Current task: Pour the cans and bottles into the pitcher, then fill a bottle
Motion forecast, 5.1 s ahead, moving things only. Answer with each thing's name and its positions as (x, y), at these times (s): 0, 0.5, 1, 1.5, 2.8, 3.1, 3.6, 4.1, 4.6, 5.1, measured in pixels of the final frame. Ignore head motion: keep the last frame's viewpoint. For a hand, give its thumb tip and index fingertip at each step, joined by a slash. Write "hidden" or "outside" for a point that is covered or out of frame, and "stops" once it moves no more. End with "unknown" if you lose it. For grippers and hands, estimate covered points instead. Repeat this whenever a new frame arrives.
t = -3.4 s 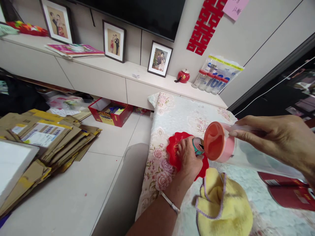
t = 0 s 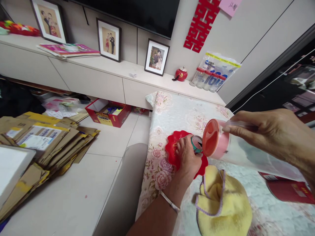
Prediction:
clear pitcher with orange lid: hidden hidden hidden (253, 147) (238, 128) (228, 126) (239, 132) (251, 143) stops

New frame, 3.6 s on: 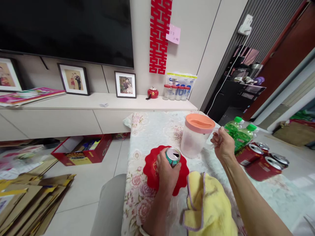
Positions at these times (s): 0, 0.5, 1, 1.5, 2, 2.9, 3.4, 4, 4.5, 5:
clear pitcher with orange lid: (196, 135) (205, 142) stops
yellow cloth: (209, 206) (209, 206) (209, 206) (205, 214) (190, 194) (194, 197) (193, 198) (190, 198) (189, 200) (191, 201)
right hand: (219, 127)/(220, 133) (233, 136)/(231, 142) (230, 169)/(230, 164) (206, 187)/(202, 185) (189, 149)/(188, 151) (184, 152)/(179, 153) (181, 153)/(177, 156) (185, 155)/(178, 158) (182, 158)/(175, 160) (189, 156)/(183, 160)

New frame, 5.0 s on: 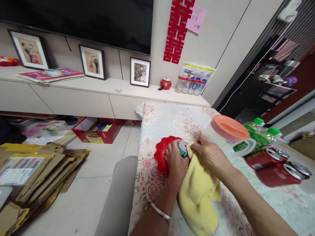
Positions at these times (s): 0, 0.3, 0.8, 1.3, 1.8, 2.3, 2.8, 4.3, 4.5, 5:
yellow cloth: (198, 190) (198, 190) (198, 193) (196, 192) (194, 194) (195, 195) (195, 196) (190, 198) (193, 197) (193, 197)
left hand: (185, 152)/(181, 142) (184, 152)/(181, 142) (186, 151)/(181, 142) (187, 151)/(180, 142) (181, 149)/(181, 141) (186, 152)/(181, 142) (185, 151)/(182, 142) (189, 157)/(179, 141) (189, 156)/(178, 140) (192, 159)/(182, 142)
right hand: (200, 149)/(193, 152) (193, 146)/(191, 150) (191, 150)/(189, 156) (194, 147)/(191, 150) (186, 143)/(182, 145) (191, 149)/(186, 152) (193, 147)/(188, 149) (192, 153)/(188, 155) (196, 150)/(191, 152) (195, 151)/(190, 153)

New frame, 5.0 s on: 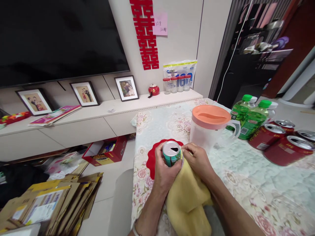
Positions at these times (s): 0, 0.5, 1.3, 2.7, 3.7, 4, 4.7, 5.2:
right hand: (184, 149)/(180, 152) (184, 149)/(182, 153) (183, 154)/(183, 158) (182, 150)/(180, 150) (182, 149)/(179, 149) (180, 152)/(177, 153) (184, 147)/(182, 150) (183, 154)/(184, 158)

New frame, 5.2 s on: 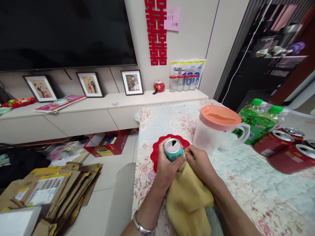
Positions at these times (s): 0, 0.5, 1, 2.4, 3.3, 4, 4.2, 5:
right hand: (186, 153)/(187, 157) (187, 148)/(184, 149) (183, 154)/(180, 156) (187, 148)/(185, 150) (185, 152)/(185, 155) (185, 151)/(184, 153) (185, 151)/(185, 154) (188, 149)/(187, 151)

